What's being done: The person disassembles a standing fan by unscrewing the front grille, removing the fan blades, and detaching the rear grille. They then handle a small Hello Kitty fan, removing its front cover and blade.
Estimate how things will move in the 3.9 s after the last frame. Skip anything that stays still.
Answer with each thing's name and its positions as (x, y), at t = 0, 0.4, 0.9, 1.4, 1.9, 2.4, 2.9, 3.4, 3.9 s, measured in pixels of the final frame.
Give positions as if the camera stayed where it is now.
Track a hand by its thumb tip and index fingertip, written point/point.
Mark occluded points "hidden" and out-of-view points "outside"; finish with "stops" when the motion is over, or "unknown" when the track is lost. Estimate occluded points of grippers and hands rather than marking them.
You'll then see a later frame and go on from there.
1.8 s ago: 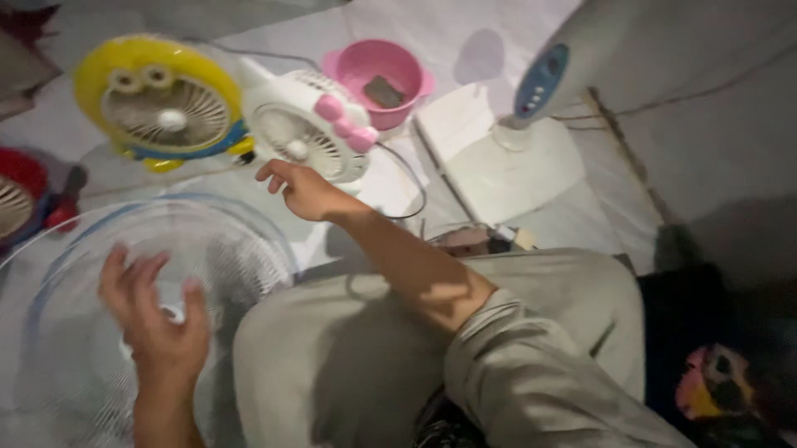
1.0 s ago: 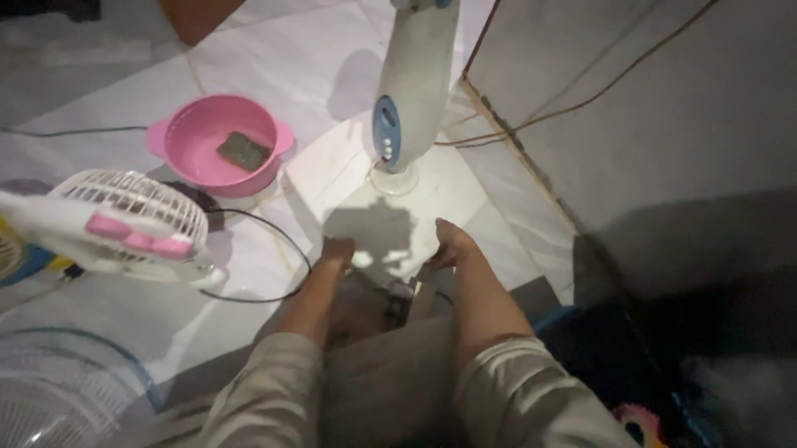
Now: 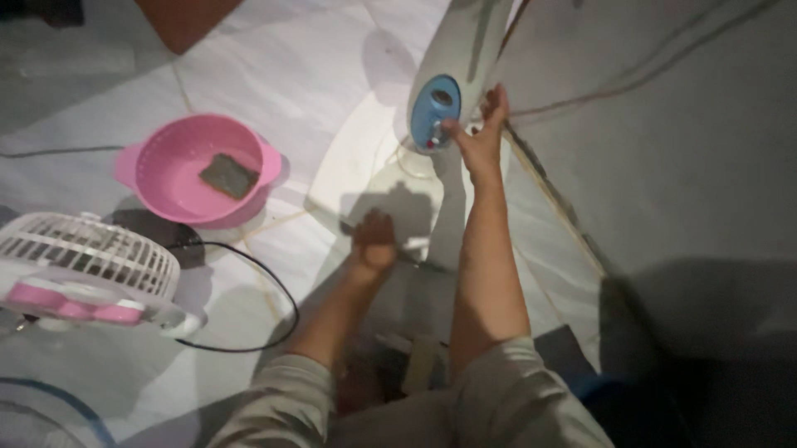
white square fan base: (398, 184) (403, 170) (411, 165) (416, 183) (398, 172) (398, 172) (405, 172) (379, 212) (370, 218)
white fan column with motor and blue panel: (458, 68) (476, 45) (494, 35) (598, 39) (461, 150) (494, 155) (513, 141) (503, 155) (487, 165)
left hand: (389, 232)/(384, 213) (400, 245)/(394, 221) (396, 248)/(395, 222) (413, 250)/(407, 220) (458, 120)/(447, 116) (478, 177)/(450, 165) (401, 226)/(384, 239) (312, 256)/(307, 250) (300, 251)/(292, 251)
right hand: (444, 125)/(501, 90) (450, 118)/(485, 94) (458, 108)/(499, 92) (552, 125)/(607, 105) (493, 209)/(547, 172) (513, 218)/(567, 200) (518, 195)/(572, 186) (517, 194)/(560, 178) (488, 214)/(547, 200)

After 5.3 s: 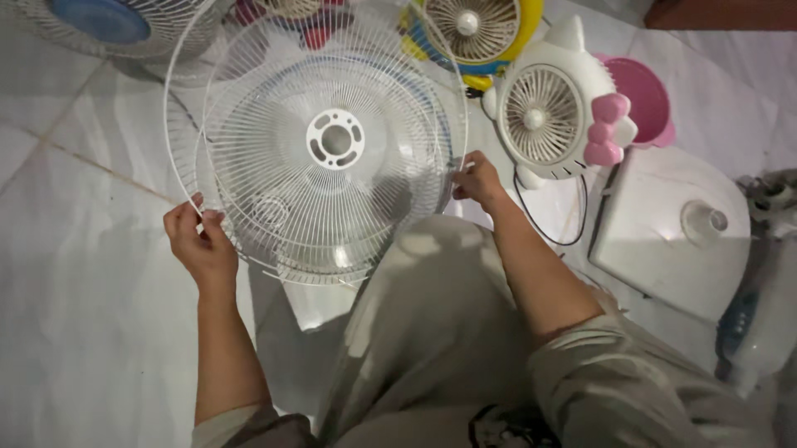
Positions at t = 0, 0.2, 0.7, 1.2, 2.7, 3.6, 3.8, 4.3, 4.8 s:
white rear fan grille with hub ring: (331, 134) (352, 93) (680, 65) (714, 144) (717, 262) (721, 251) stops
front fan grille with translucent blades inside: (326, 187) (326, 187) (326, 187) (326, 187) (326, 187) (326, 187) (329, 176) (324, 166) (334, 157)
left hand: (207, 214)/(204, 197) (199, 187)/(192, 165) (490, 120)/(473, 62) (707, 141)/(735, 102) (595, 190)/(604, 167) (214, 223)/(182, 213) (258, 215)/(246, 200) (277, 192)/(278, 184) (219, 200)/(201, 197)
right hand: (456, 176)/(462, 165) (484, 158)/(496, 138) outside outside (721, 366)/(722, 369) (454, 173)/(461, 152) (434, 170)/(439, 154) (432, 169)/(452, 143) (445, 176)/(447, 159)

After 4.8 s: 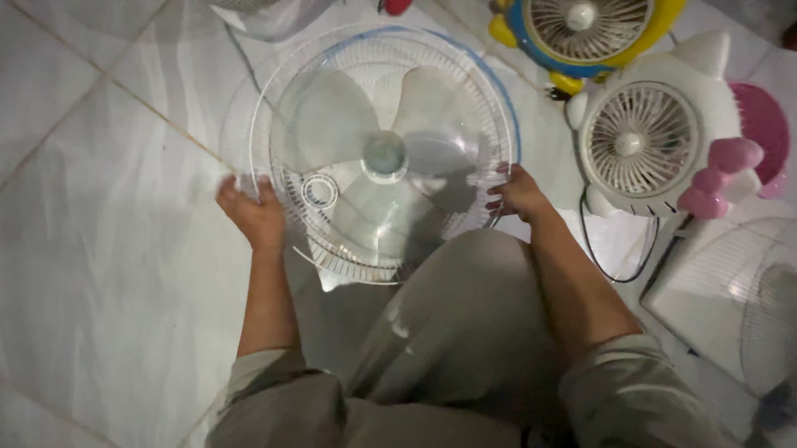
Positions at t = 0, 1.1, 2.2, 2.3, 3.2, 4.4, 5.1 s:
front fan grille with translucent blades inside: (385, 156) outside outside outside outside stops
blue grille rim ring: (405, 139) (405, 139) (405, 139) (405, 139) (405, 139) (443, 144) outside
left hand: (260, 180)/(242, 174) (586, 44)/(596, 29) (767, 280)/(783, 244) (764, 293)/(776, 257) unknown
right hand: (494, 190)/(499, 171) outside outside outside (716, 225)/(745, 202) (638, 209)/(663, 191) (748, 248)/(759, 237)

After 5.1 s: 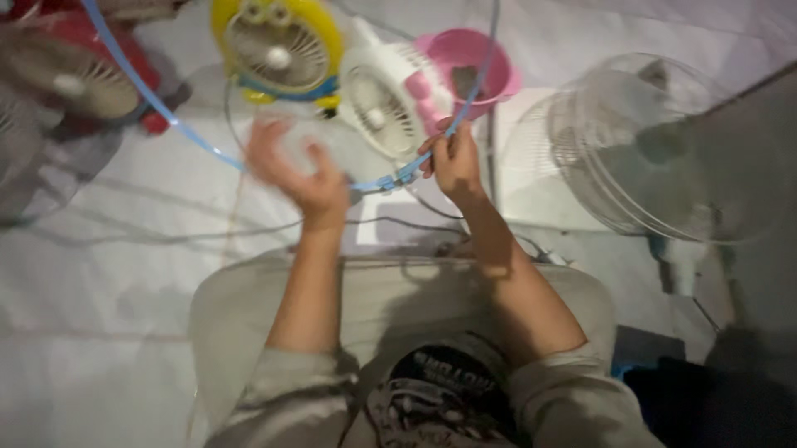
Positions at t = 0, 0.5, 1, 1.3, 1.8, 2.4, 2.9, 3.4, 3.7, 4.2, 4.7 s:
blue grille rim ring: (293, 37) (698, 33) (728, 123) (712, 126) (694, 110) (620, 80) stops
white Hello Kitty fan with pink bow: (389, 102) (389, 102) (389, 102) (389, 102) (389, 102) (386, 105) (364, 136) (366, 135) (369, 135) (362, 133) (360, 130)
left hand: (316, 139)/(284, 124) (526, 102)/(500, 71) (594, 148)/(591, 135) (586, 153)/(580, 141) (457, 130)/(458, 113) (324, 125)/(318, 109) (357, 147)/(345, 114) (374, 148)/(363, 100) (375, 147)/(363, 101) (366, 146)/(356, 100) (367, 148)/(356, 98)
right hand: (440, 139)/(441, 127) (660, 163)/(655, 156) (678, 222)/(664, 224) (669, 218)/(681, 230) (669, 180)/(671, 169) (419, 115)/(431, 93) (406, 107)/(417, 92) (394, 142)/(393, 156) (389, 156)/(396, 148) (390, 146)/(385, 160) (395, 144)/(381, 159)

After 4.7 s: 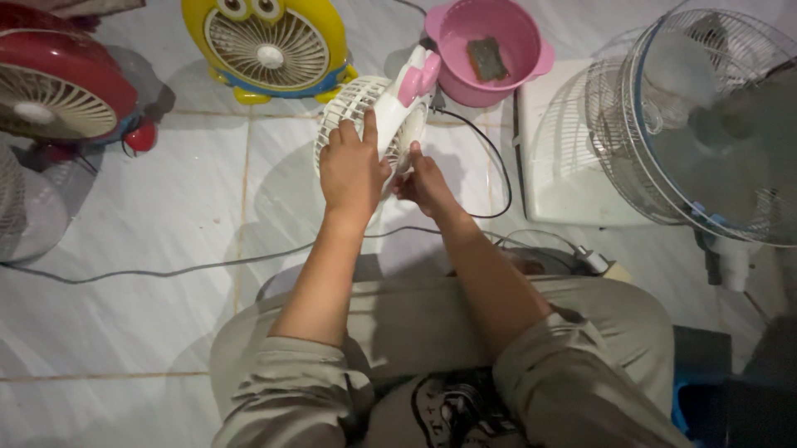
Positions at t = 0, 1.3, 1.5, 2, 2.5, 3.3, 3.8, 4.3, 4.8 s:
white Hello Kitty fan with pink bow: (376, 131) (360, 137) (343, 145) (338, 151) (244, 152) (366, 196) (378, 169) (375, 147) (375, 143)
small round white knob: hidden hidden (470, 176) (502, 136) (557, 66) (395, 77) (420, 85) (469, 178) (459, 179)
left hand: (382, 165)/(367, 109) (356, 164)/(344, 106) (323, 162)/(312, 109) (333, 154)/(296, 115) (217, 156)/(163, 129) (356, 213)/(352, 166) (362, 179)/(360, 145) (371, 151)/(361, 115) (378, 148)/(361, 111)
right hand: (415, 148)/(400, 164) (439, 173)/(443, 163) (455, 179)/(473, 170) (463, 174)/(472, 176) (565, 69)/(562, 73) (412, 70)/(416, 62) (425, 92)/(428, 74) (476, 176)/(479, 164) (454, 178)/(472, 172)

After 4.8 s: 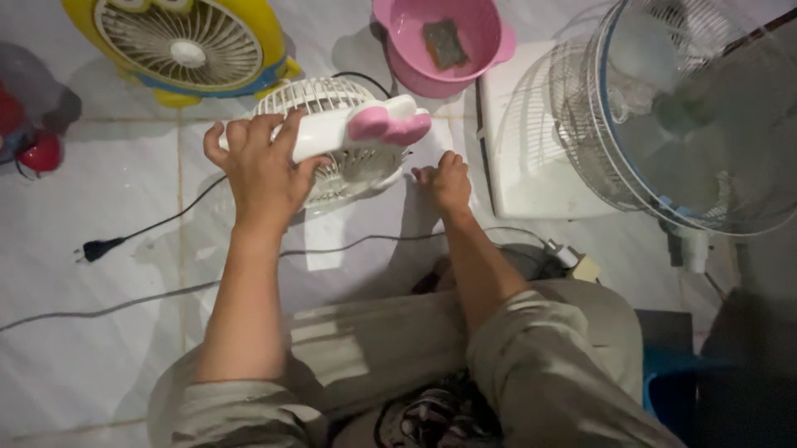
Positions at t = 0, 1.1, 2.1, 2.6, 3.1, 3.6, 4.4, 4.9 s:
white Hello Kitty fan with pink bow: (326, 143) (325, 144) (284, 193) (284, 193) (284, 193) (284, 193) (304, 168) (331, 149)
pink bowl with sponge: (442, 40) (439, 35) outside outside outside outside stops
left hand: (326, 159)/(302, 114) (325, 173)/(303, 119) outside outside outside outside (262, 187)/(216, 153) (326, 153)/(284, 116)
right hand: (421, 173)/(441, 166) (466, 71)/(452, 76) (140, 198)/(145, 205) (55, 429)/(48, 415) (113, 425)/(103, 405) (91, 328)/(98, 297) (372, 175)/(378, 159) (365, 174)/(380, 151)

